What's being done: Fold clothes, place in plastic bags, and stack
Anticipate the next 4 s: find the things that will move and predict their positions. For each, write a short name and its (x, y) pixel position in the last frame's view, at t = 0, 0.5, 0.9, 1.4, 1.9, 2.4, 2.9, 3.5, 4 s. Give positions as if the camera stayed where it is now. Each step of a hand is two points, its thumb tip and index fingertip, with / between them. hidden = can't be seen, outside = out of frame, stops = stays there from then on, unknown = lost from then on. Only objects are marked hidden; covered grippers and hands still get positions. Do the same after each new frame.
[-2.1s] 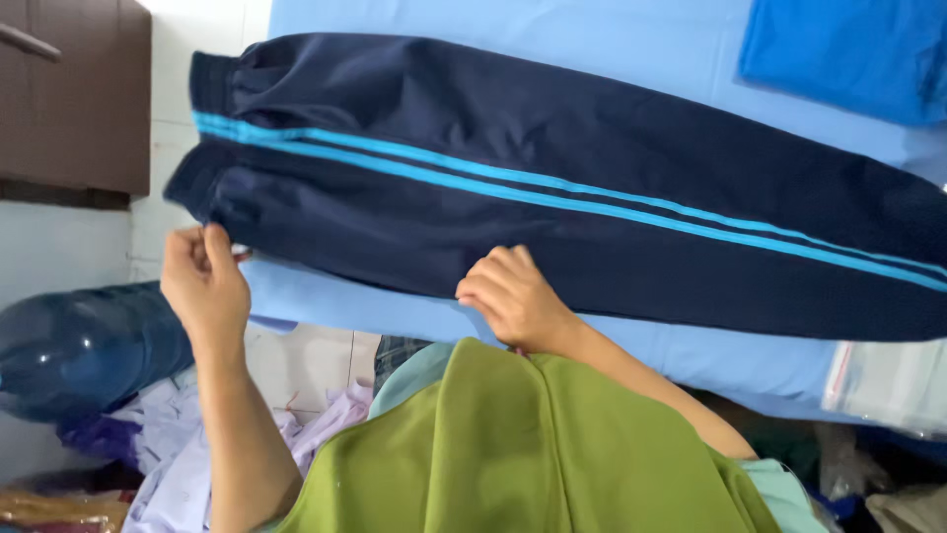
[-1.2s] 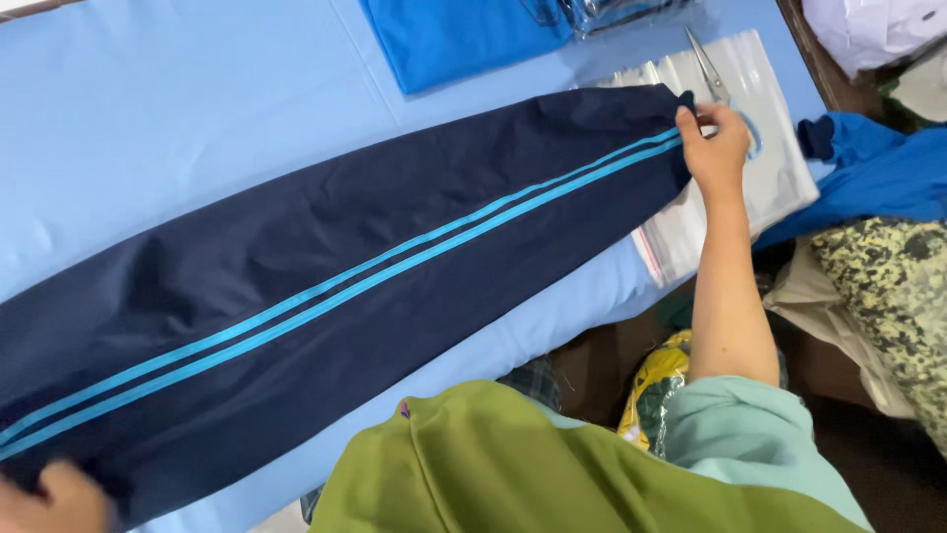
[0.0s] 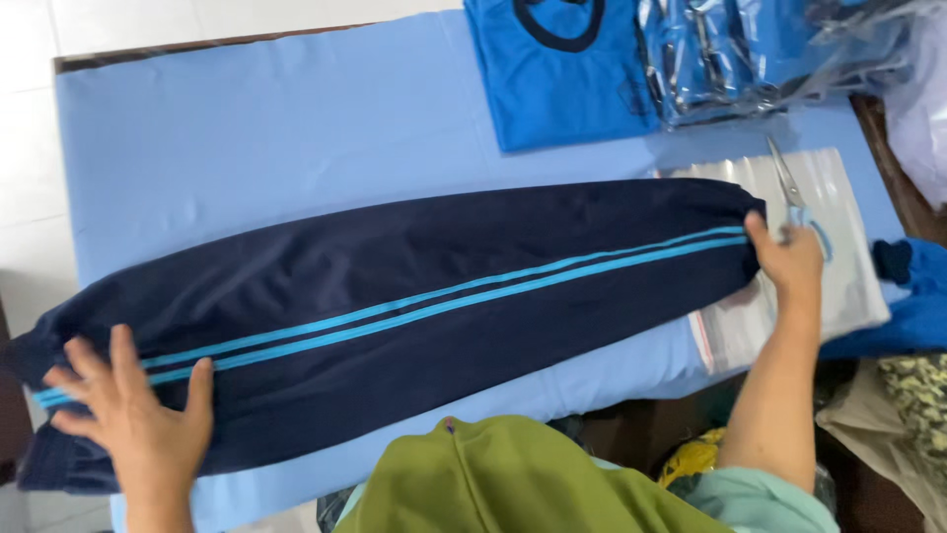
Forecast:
navy track pants with blue stripes: (392, 311) (437, 301) (266, 326) (301, 340) (317, 331) (308, 327) (418, 314) (408, 310) (423, 307)
left hand: (211, 376)/(128, 338) (169, 416)/(209, 354) (32, 398)/(139, 326) (94, 407)/(37, 349) (137, 388)/(18, 366) (74, 404)/(9, 399) (214, 368)/(184, 348) (549, 404)/(564, 390) (554, 396)/(576, 377)
right hand: (749, 226)/(774, 239) (753, 212)/(752, 184) (185, 514)/(163, 451) (381, 367)/(375, 360) (461, 268)/(488, 245) (461, 265)/(472, 270) (574, 248)/(587, 281) (569, 198)/(568, 199) (568, 182)/(568, 191)

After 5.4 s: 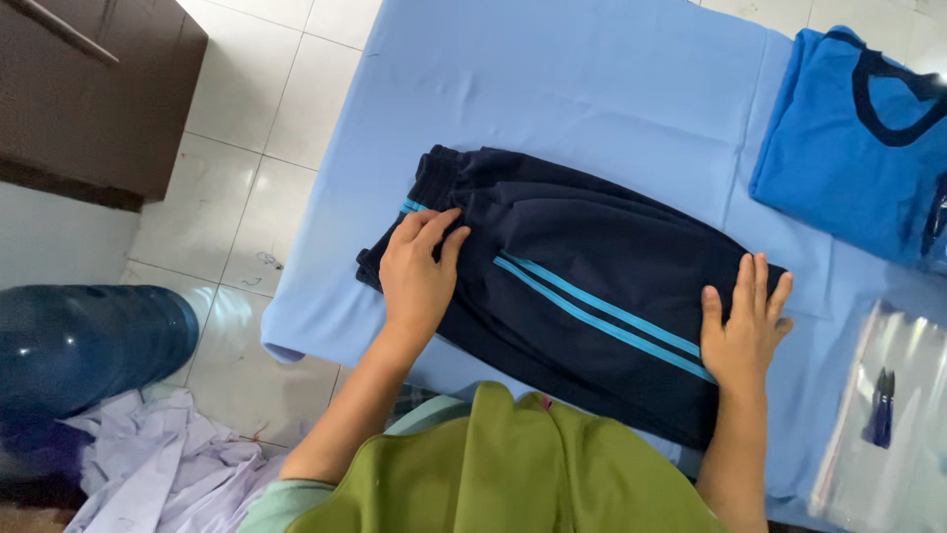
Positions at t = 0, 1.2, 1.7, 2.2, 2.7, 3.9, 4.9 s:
navy track pants with blue stripes: (577, 289) (559, 287) (559, 287) (564, 295) (513, 233) (513, 232) (618, 285)
left hand: (462, 235)/(458, 219) (304, 259)/(268, 236) (524, 226)/(538, 187) (590, 433)/(631, 315) (544, 374)/(550, 340) (413, 262)/(470, 226) (566, 250)/(553, 250)
right hand: (713, 298)/(749, 268) (719, 302)/(768, 267) (759, 289)/(793, 261) (735, 398)/(733, 410) (435, 275)/(476, 293) (586, 347)/(587, 308) (589, 351)/(612, 283)

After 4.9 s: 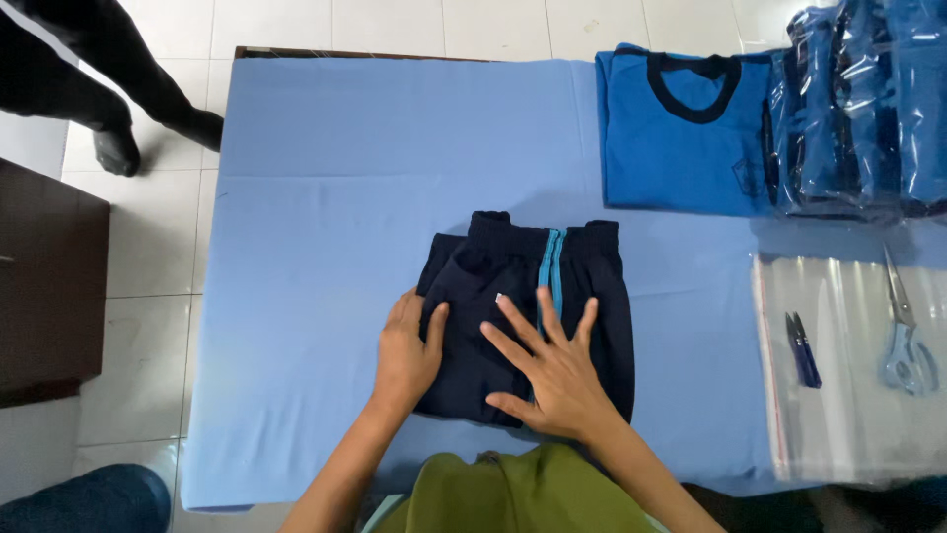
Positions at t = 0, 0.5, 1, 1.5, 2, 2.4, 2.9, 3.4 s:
navy track pants with blue stripes: (525, 318) (521, 327) (559, 279) (515, 304) (520, 302) (516, 315) stops
left hand: (447, 312)/(440, 314) (473, 292)/(428, 280) (458, 286)/(475, 288) (501, 387)/(513, 328) (509, 384)/(518, 367) (490, 404)/(505, 387) (535, 356)/(529, 287) (455, 383)/(433, 371)
right hand: (488, 404)/(486, 334) (582, 304)/(634, 273) (712, 346)/(693, 333) (543, 405)/(537, 334) (572, 401)/(557, 358) (550, 432)/(536, 396) (613, 315)/(611, 292) (672, 201)/(642, 154)

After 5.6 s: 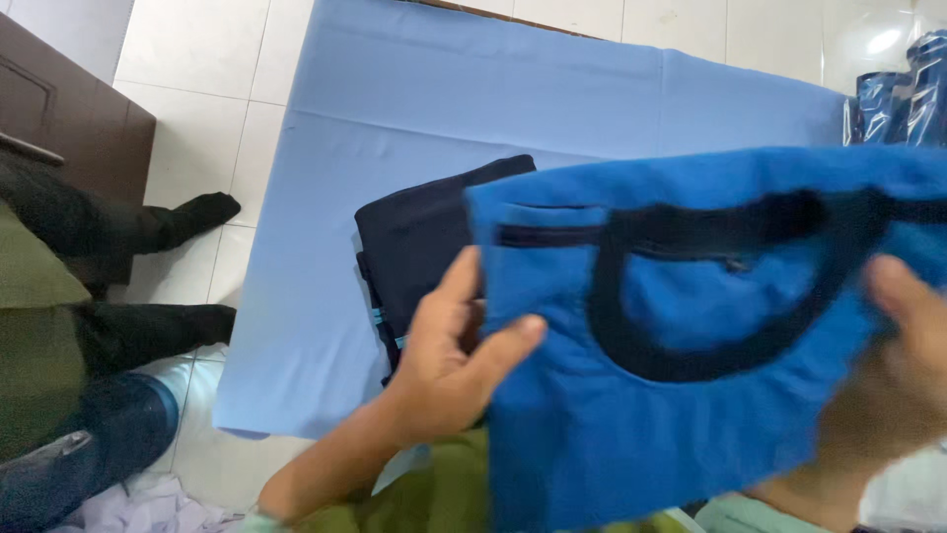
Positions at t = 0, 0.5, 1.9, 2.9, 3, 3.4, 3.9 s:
blue T-shirt with navy collar: (681, 355) (480, 289) (556, 300) stops
small dark blue thread snips: (844, 386) (844, 386) (879, 397) outside outside (887, 280) (854, 265)
scissors with light blue handles: outside outside outside outside outside (846, 274) (830, 257)
left hand: (538, 323)/(540, 258) (370, 287)/(340, 270) (395, 288)/(353, 247) (394, 294)/(360, 249) stops

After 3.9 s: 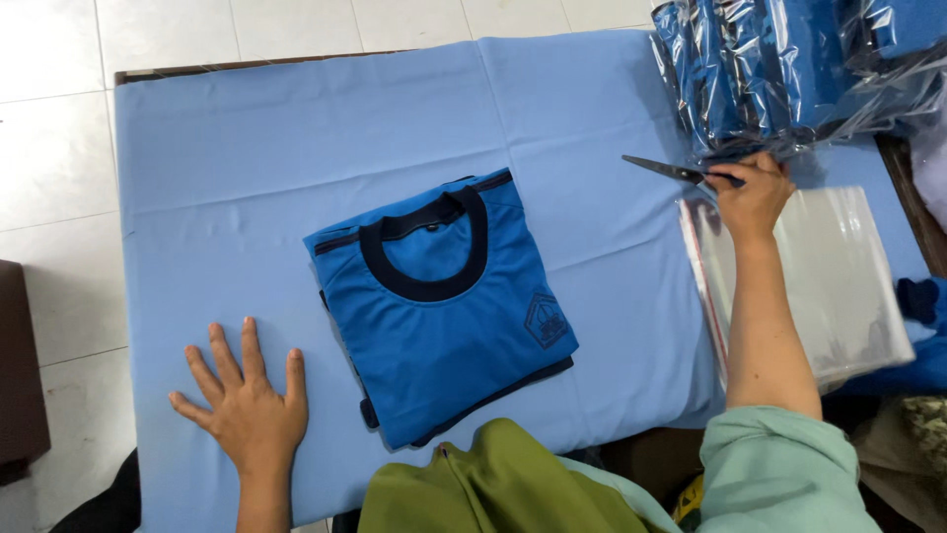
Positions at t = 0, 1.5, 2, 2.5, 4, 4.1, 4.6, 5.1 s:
navy track pants with blue stripes: (447, 323) (447, 323) (447, 323) (447, 323) (476, 298) (471, 301) (594, 322) (587, 323)
blue T-shirt with navy collar: (444, 308) (444, 308) (444, 308) (444, 308) (458, 300) (454, 301) (588, 318) (589, 320)
clear plastic bag: (799, 284) (734, 279) (754, 286) (778, 295) (265, 343) (246, 309) (263, 306) (330, 298)
left hand: (296, 363)/(248, 330) (296, 365)/(252, 336) (296, 362)/(252, 334) (299, 363)/(252, 330) (176, 455)/(181, 435) (180, 454)/(176, 439) (262, 426)/(242, 420) (316, 457)/(300, 447)
right hand: (707, 180)/(714, 169) (733, 278)/(725, 294) unknown

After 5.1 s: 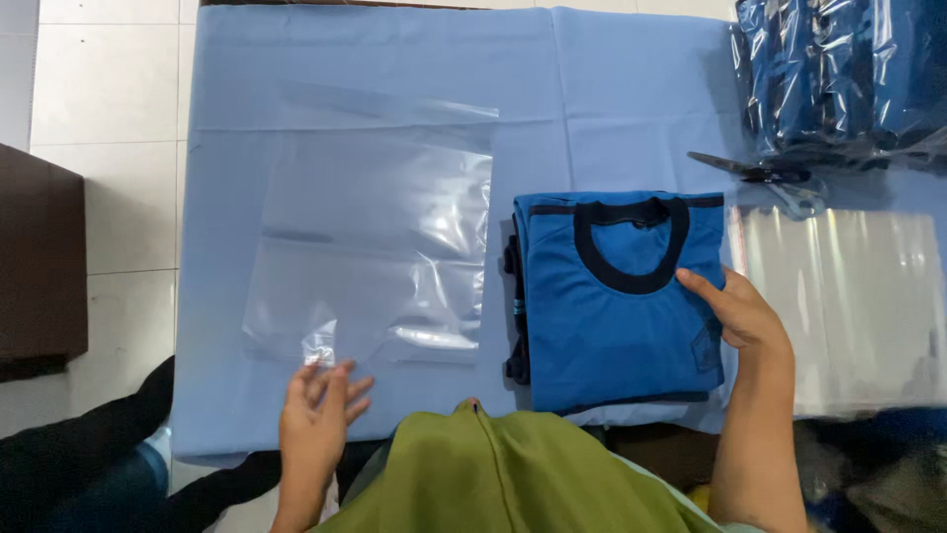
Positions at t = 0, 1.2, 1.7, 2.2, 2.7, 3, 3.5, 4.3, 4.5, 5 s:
navy track pants with blue stripes: (614, 311) (620, 340) (603, 328) (594, 330) (600, 332) (599, 329) (618, 329) (646, 344) (653, 339) (646, 376)
blue T-shirt with navy collar: (621, 301) (629, 330) (617, 314) (617, 316) (624, 314) (633, 316) (670, 295) (705, 315) (716, 318) (718, 333)
clear plastic bag: (373, 237) (368, 238) (368, 238) (368, 238) (368, 238) (368, 238) (373, 255) (402, 238) (404, 225) (405, 223)
left hand: (340, 385)/(325, 375) (611, 327)/(525, 290) (584, 323)/(527, 291) (626, 317)/(533, 305) (641, 362)/(546, 314) (615, 372)/(550, 307) (396, 390)/(394, 342) (454, 325)/(443, 321) (457, 330)/(450, 314) (461, 297)/(447, 302)
right hand: (681, 277)/(679, 272) (633, 312)/(659, 291) (585, 353)/(644, 296) (545, 379)/(640, 285) (598, 343)/(649, 278) (573, 372)/(661, 270) (627, 346)/(660, 260) (652, 375)/(693, 291) (661, 371)/(695, 297) (669, 404)/(666, 314)

